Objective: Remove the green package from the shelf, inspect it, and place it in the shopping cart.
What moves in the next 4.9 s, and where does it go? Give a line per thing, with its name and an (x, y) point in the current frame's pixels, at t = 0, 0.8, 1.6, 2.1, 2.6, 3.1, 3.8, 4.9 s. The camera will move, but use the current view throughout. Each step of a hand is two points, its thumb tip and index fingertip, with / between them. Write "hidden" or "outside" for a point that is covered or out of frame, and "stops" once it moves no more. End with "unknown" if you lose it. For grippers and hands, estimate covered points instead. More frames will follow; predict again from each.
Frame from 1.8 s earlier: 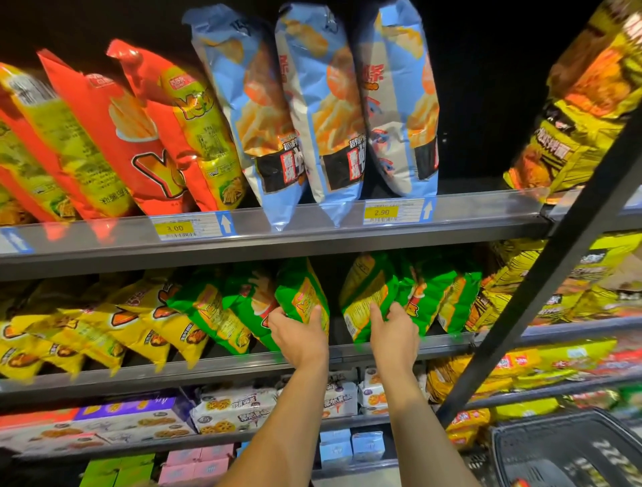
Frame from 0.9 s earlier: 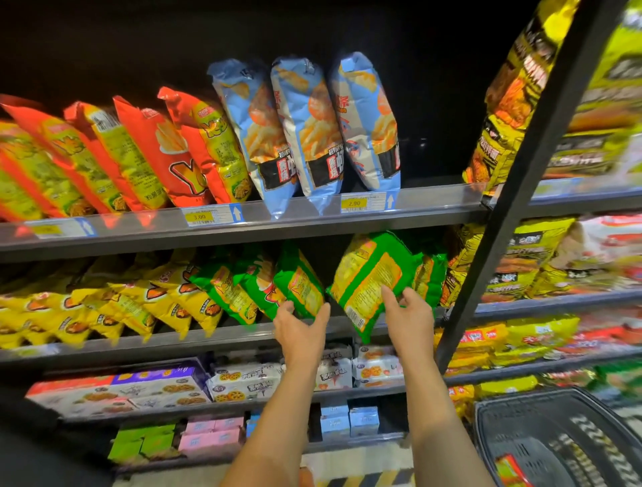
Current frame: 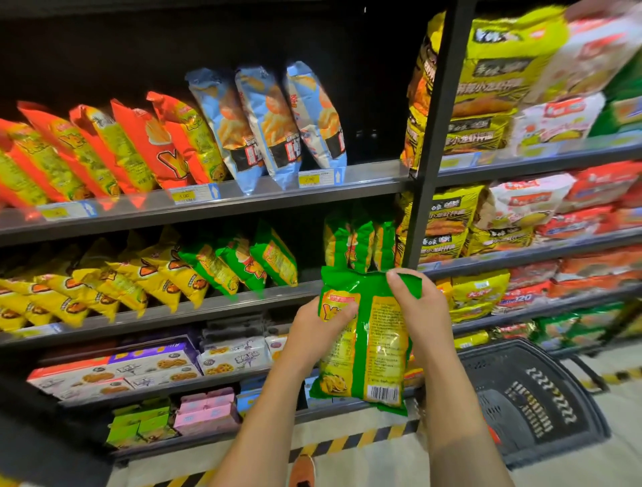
green snack bag: (365, 337) (418, 341) (520, 299) (539, 322) (510, 372) (481, 408) (480, 413) (473, 408)
left hand: (352, 302)/(351, 303) (404, 300)/(397, 298) (501, 301)/(497, 300) (529, 319)/(522, 323) (502, 362)/(493, 365) (477, 397)/(472, 399) (473, 407)/(464, 402) (503, 298)/(483, 284)
right hand: (389, 270)/(386, 271) (453, 279)/(443, 289) (545, 301)/(533, 304) (551, 334)/(548, 340) (516, 382)/(513, 385) (486, 417)/(483, 420) (481, 420)/(487, 433) (511, 308)/(526, 296)

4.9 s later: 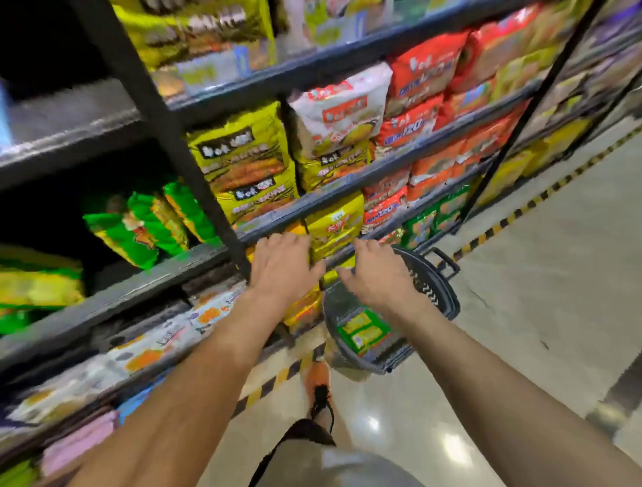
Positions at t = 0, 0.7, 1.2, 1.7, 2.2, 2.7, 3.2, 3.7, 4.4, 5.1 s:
green snack bag: (122, 238) (122, 238) (122, 238) (120, 235) (126, 235) (102, 242) (117, 293) (108, 283) (104, 293) (67, 293)
green snack bag: (38, 281) (38, 281) (38, 281) (29, 277) (19, 280) outside outside stops
left hand: (325, 259)/(307, 242) outside outside outside outside (10, 266)/outside (65, 290)/(61, 273) (46, 272)/(42, 268) outside/(50, 264) outside/(19, 270)
right hand: (338, 266)/(356, 243) (13, 352)/(57, 291) outside/(31, 241) (58, 226)/(107, 209) (95, 220)/(114, 217) (80, 217)/(96, 199) (107, 244)/(101, 233) (57, 261)/(76, 256) (46, 270)/(66, 269) (11, 271)/(16, 271)

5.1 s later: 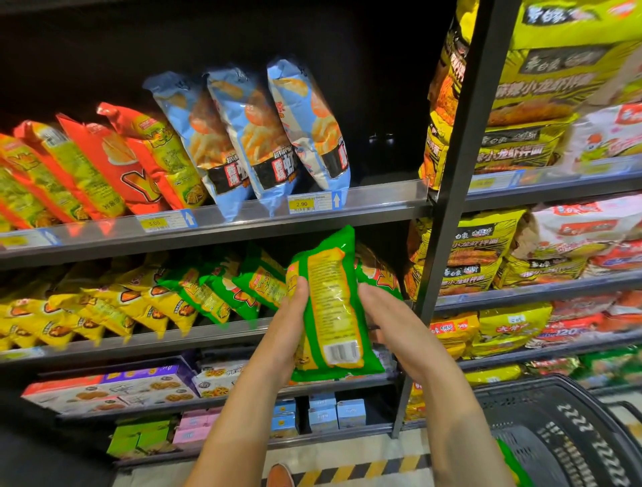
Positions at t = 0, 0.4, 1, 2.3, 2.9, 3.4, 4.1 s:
green snack bag: (328, 309) (351, 301) (358, 309) (324, 303) (319, 312) (264, 299) (244, 295)
green snack bag: (315, 253) (315, 253) (315, 253) (315, 253) (315, 253) (315, 253) (313, 269)
left hand: (307, 271)/(317, 284) (334, 337)/(325, 297) (349, 292)/(338, 286) (345, 295)/(325, 282) (312, 313)/(305, 297) (271, 306)/(242, 294) (254, 300)/(219, 293)
right hand: (358, 289)/(340, 287) (362, 331)/(365, 295) (381, 301)/(370, 297) (368, 292)/(350, 286) (331, 312)/(339, 293) (302, 305)/(319, 279) (298, 303)/(299, 276)

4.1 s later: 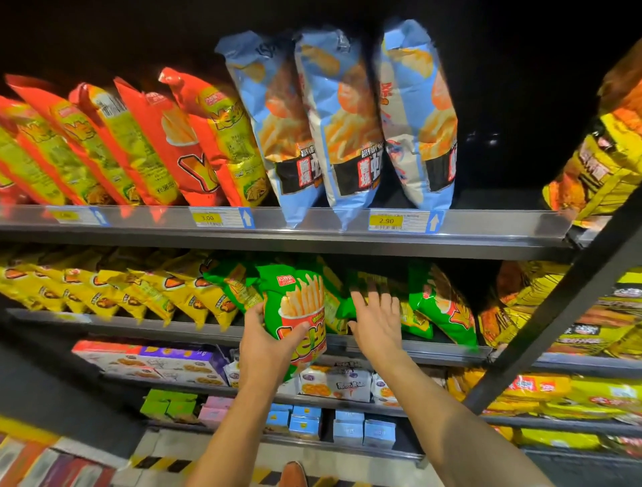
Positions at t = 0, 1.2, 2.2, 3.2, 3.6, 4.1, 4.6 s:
green snack bag: (295, 313) (385, 290) (365, 289) (434, 385) stops
green snack bag: (386, 304) (442, 301) (439, 319) (449, 394) (470, 397) (428, 381) (447, 377)
left hand: (306, 321)/(266, 303) (390, 289)/(349, 281) (381, 303)/(331, 303) (452, 349)/(434, 340) (401, 318)/(422, 338) (406, 340)/(436, 360) (453, 368)/(422, 335)
right hand: (351, 323)/(356, 292) (449, 296)/(470, 274) (463, 316)/(477, 293) (480, 361)/(460, 346) (516, 381)/(467, 372) (573, 364)/(489, 362) (463, 401)/(466, 360)

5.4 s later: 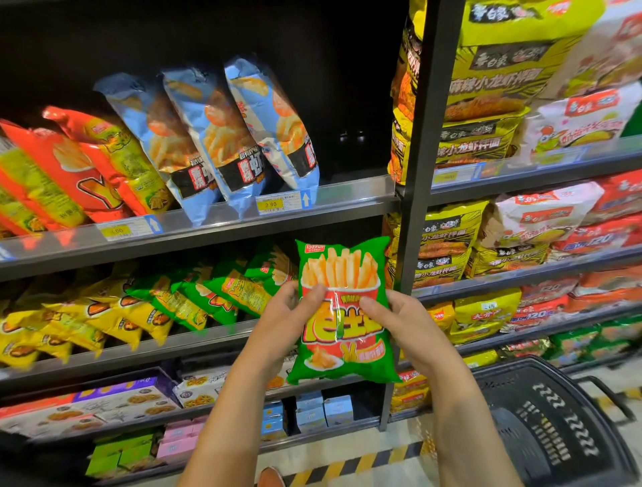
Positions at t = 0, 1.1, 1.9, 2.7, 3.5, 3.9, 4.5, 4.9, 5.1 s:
green snack bag: (342, 311) (355, 295) (306, 295) (256, 301) (263, 291) (275, 284) (301, 270) (306, 261) (307, 263)
green snack bag: (359, 282) (359, 282) (359, 282) (359, 282) (334, 270) (316, 253) (351, 255) (362, 257) (360, 259)
left hand: (326, 287)/(325, 287) (343, 278)/(333, 264) (304, 295)/(302, 281) (263, 307)/(233, 290) (269, 298)/(239, 287) (282, 289)/(251, 278) (314, 274)/(279, 264) (320, 260)/(286, 263) (321, 265)/(291, 272)
right hand: (360, 305)/(354, 302) (353, 284)/(358, 271) (334, 296)/(327, 283) (318, 306)/(335, 275) (315, 304)/(324, 274) (327, 274)/(334, 254) (365, 262)/(374, 244) (376, 264)/(385, 246) (376, 266)/(385, 248)

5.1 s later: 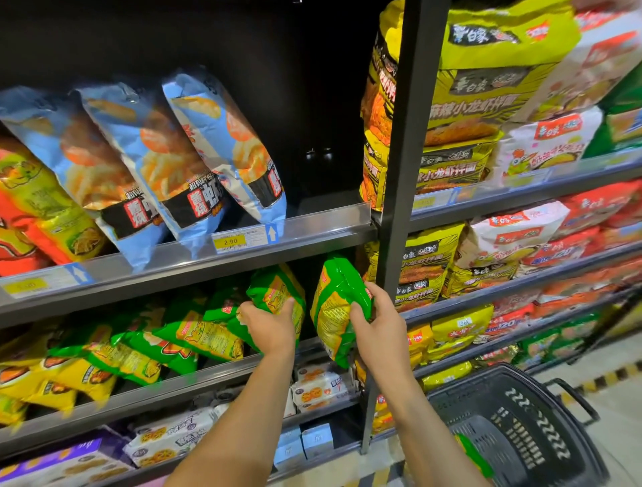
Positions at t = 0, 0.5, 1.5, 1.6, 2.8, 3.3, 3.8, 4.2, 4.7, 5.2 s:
green snack bag: (340, 308) (329, 304) (370, 461) (369, 478) outside hidden outside hidden hidden hidden
left hand: (293, 299)/(259, 308) (292, 303)/(255, 311) (318, 334)/(315, 327) (317, 333)/(310, 329) (259, 333)/(298, 344) (289, 333)/(294, 320) (313, 403)/(299, 359) (300, 336)/(316, 344) (296, 338)/(299, 340) (313, 340)/(292, 311)
right hand: (355, 303)/(363, 281) (352, 308)/(361, 286) (365, 305)/(347, 315) (360, 316)/(345, 316) (373, 320)/(325, 330) (327, 364)/(317, 339) (347, 395)/(343, 346) (340, 359)/(333, 379) (336, 346)/(315, 359) (319, 346)/(321, 321)

